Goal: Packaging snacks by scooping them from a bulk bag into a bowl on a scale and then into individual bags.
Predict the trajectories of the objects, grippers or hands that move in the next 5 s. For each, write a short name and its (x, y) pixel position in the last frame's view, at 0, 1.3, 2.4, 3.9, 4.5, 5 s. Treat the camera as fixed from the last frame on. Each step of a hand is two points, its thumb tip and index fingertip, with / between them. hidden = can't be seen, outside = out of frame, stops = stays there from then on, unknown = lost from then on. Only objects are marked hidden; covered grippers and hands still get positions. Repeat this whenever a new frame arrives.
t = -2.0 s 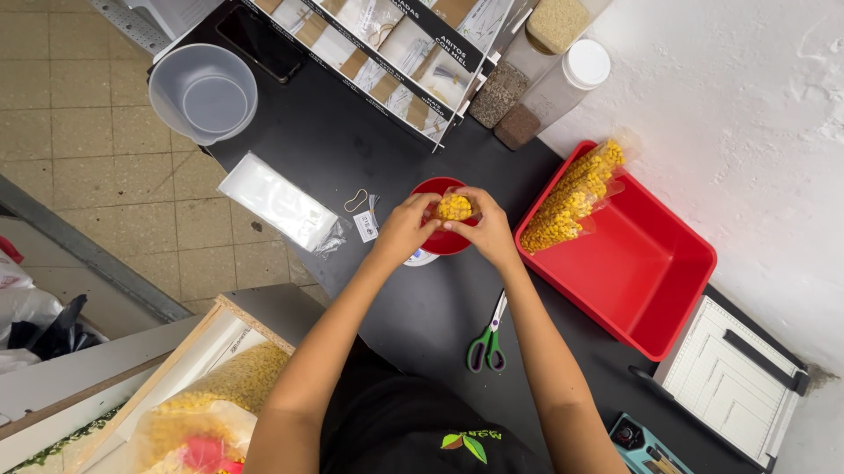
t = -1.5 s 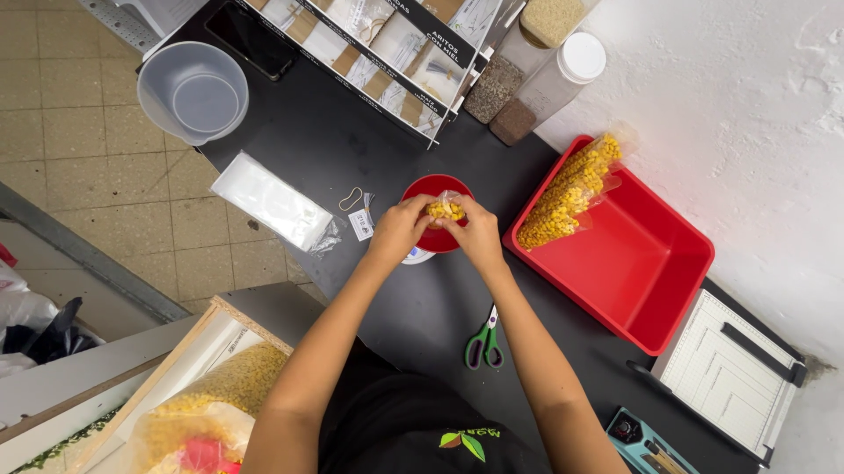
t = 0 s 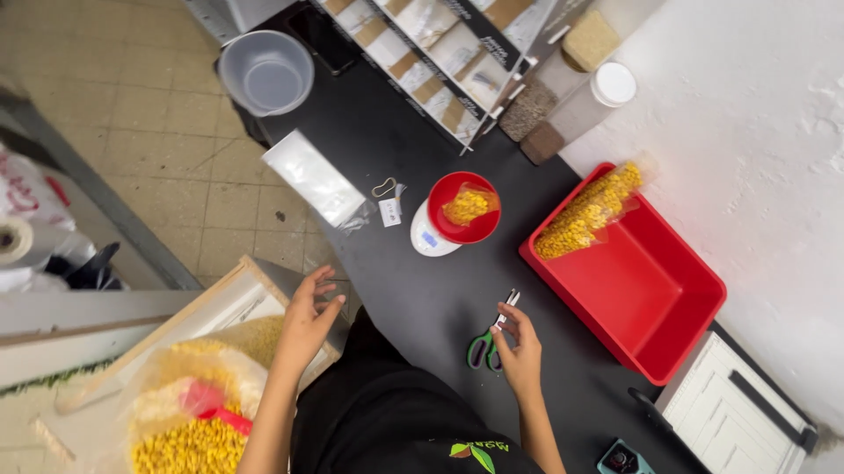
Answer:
red plastic scoop: (211, 406) (186, 412) (172, 441) (253, 439) (498, 307) (514, 227)
left hand: (339, 297)/(330, 269) outside outside outside (398, 364)/(400, 314) (466, 212)/(473, 200)
right hand: (495, 327)/(502, 307) (211, 426)/(204, 400) (198, 457)/(188, 426) (280, 456)/(275, 417) (511, 334)/(516, 307) (535, 250)/(536, 227)

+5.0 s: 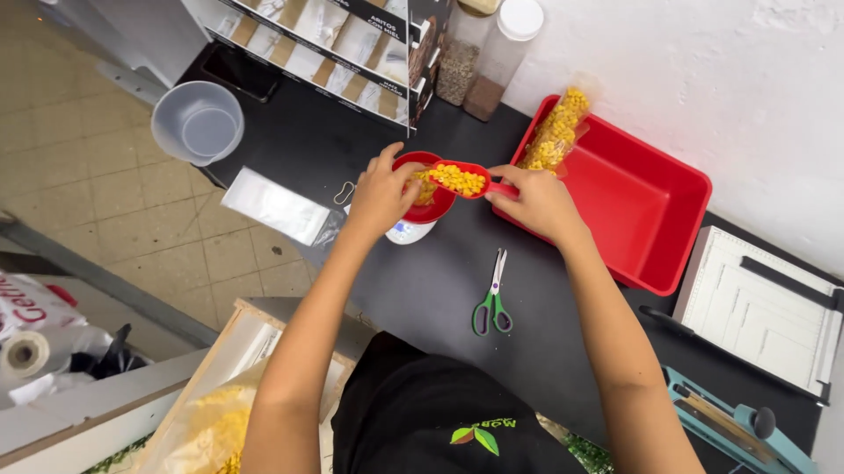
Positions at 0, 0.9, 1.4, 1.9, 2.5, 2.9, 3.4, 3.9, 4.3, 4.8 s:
small clear bag filled with yellow snacks: (423, 188) (427, 180) (427, 176) (427, 176) (427, 183) (425, 179) (424, 170) (430, 172) (423, 174) (424, 181)
red plastic scoop: (464, 180) (456, 159) (464, 155) (484, 164) (472, 189) (477, 188) (478, 188) (479, 190) (473, 199) (477, 186)
left hand: (416, 183)/(421, 168) (418, 161)/(424, 151) (416, 164)/(424, 151) (419, 172)/(422, 159) (423, 173)/(423, 169) (423, 169)/(423, 162) (433, 174)/(429, 152) (424, 166)/(427, 158) (417, 161)/(420, 160) (416, 175)/(418, 178)
right hand: (490, 197)/(486, 175) (477, 174)/(483, 157) (487, 172)/(493, 152) (504, 189)/(509, 165) (486, 210)/(491, 192) (492, 210)/(496, 192) (492, 209)/(496, 190) (493, 210)/(496, 193) (486, 219)/(490, 203) (477, 215)/(482, 217)

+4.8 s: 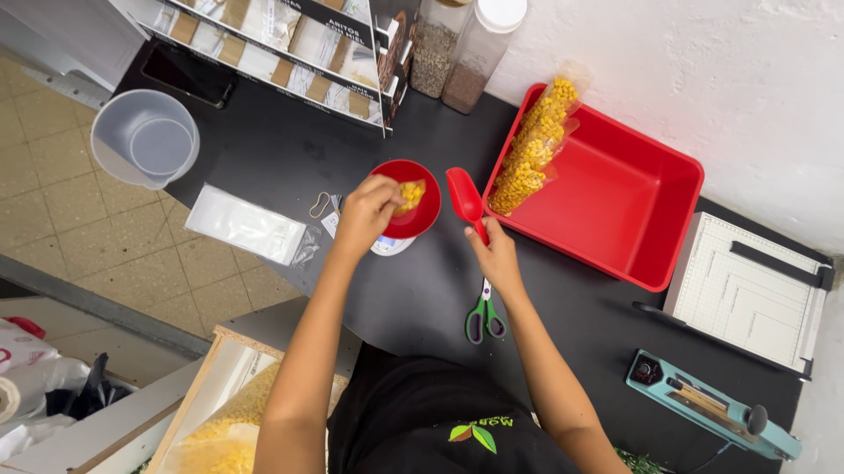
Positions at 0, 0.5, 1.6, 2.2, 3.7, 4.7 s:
small clear bag filled with yellow snacks: (407, 196) (399, 215) (399, 225) (405, 213) (584, 122) (588, 109)
red plastic scoop: (466, 199) (446, 192) (482, 252) (543, 296) (551, 287) (528, 291)
left hand: (399, 199)/(402, 204) (405, 220)/(397, 188) (405, 254)/(395, 216) (428, 204)/(429, 205) (631, 95)/(638, 83) (309, 256)/(301, 246)
right hand: (467, 231)/(473, 231) (448, 222)/(451, 228) (483, 279)/(485, 281) (531, 316)/(538, 319) (537, 311)/(545, 315) (530, 311)/(544, 311)

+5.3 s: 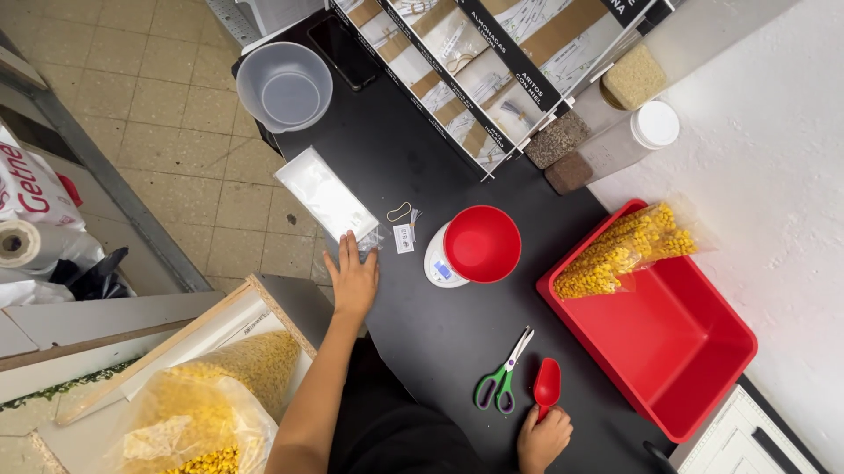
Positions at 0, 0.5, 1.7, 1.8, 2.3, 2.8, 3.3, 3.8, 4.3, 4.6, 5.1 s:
small empty clear plastic bag: hidden hidden (360, 223) (374, 243) (408, 359) (394, 421) outside outside outside outside outside
left hand: (375, 263)/(374, 250) (363, 246)/(354, 226) (383, 254)/(384, 256) (387, 256)/(387, 258) (412, 354)/(406, 345) (383, 414)/(392, 409) outside outside outside outside outside
right hand: (536, 404)/(550, 410) (537, 407)/(551, 412) (535, 406)/(550, 409) (536, 405)/(550, 410) (535, 405)/(551, 409) (532, 417)/(561, 408) (423, 471)/(420, 429) outside outside outside outside

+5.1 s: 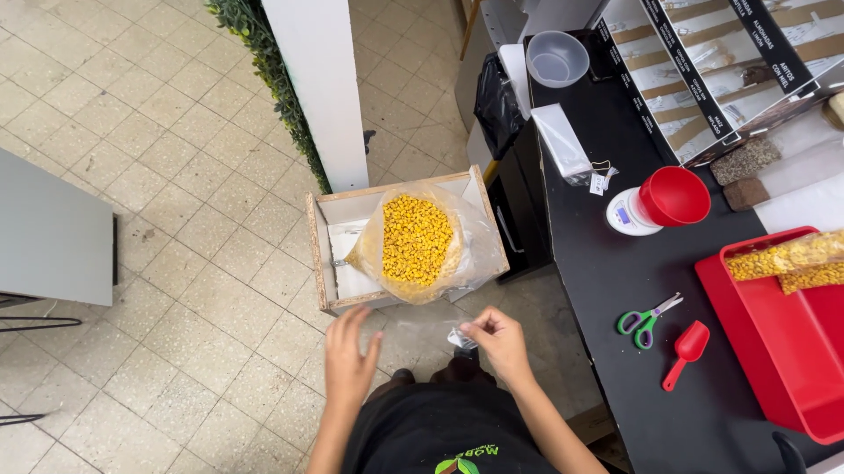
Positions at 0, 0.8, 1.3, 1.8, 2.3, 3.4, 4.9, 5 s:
small empty clear plastic bag: (429, 332) (446, 340) (468, 329) (475, 317) (495, 309) (498, 299) stops
left hand: (382, 332)/(370, 309) (441, 342)/(429, 347) (468, 331)/(462, 333) (464, 311)/(461, 297) (500, 322)/(491, 310) (499, 306)/(490, 291) (496, 285)/(490, 284) (491, 284)/(488, 281)
right hand: (462, 327)/(472, 334) (445, 333)/(457, 342) (477, 325)/(475, 320) (475, 338)/(476, 316) (502, 313)/(500, 300) (503, 288)/(508, 283) (504, 301)/(505, 284) (499, 304)/(503, 283)

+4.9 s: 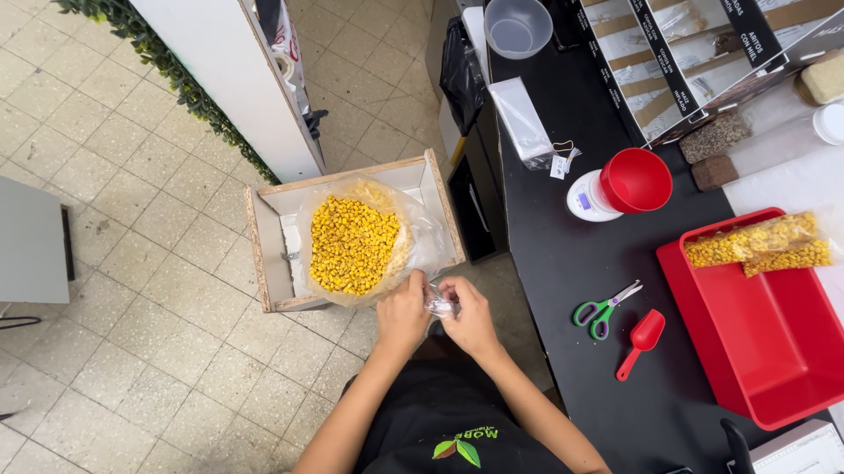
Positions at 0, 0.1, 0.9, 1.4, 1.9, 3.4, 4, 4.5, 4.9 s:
red plastic scoop: (645, 337) (645, 337) (645, 337) (645, 337) (646, 329) (362, 193) (355, 247) (372, 232) (392, 231)
small empty clear plastic bag: (439, 303) (438, 302) (448, 304) (416, 280) (367, 261) (308, 254) (314, 247) (315, 225) (342, 223)
left hand: (431, 291)/(424, 290) (425, 289)/(422, 286) (439, 311)/(441, 305) (411, 285)/(416, 279) (358, 270)/(366, 258) (298, 268)/(308, 253) (304, 262)/(311, 247) (306, 225)/(313, 226) (338, 234)/(339, 229)
right hand: (440, 307)/(439, 290) (435, 310)/(438, 288) (449, 297)/(446, 291) (475, 320)/(466, 304) (617, 340)/(650, 329) (383, 210)/(375, 194) (356, 259)/(357, 257) (393, 241)/(387, 228) (416, 244)/(404, 225)

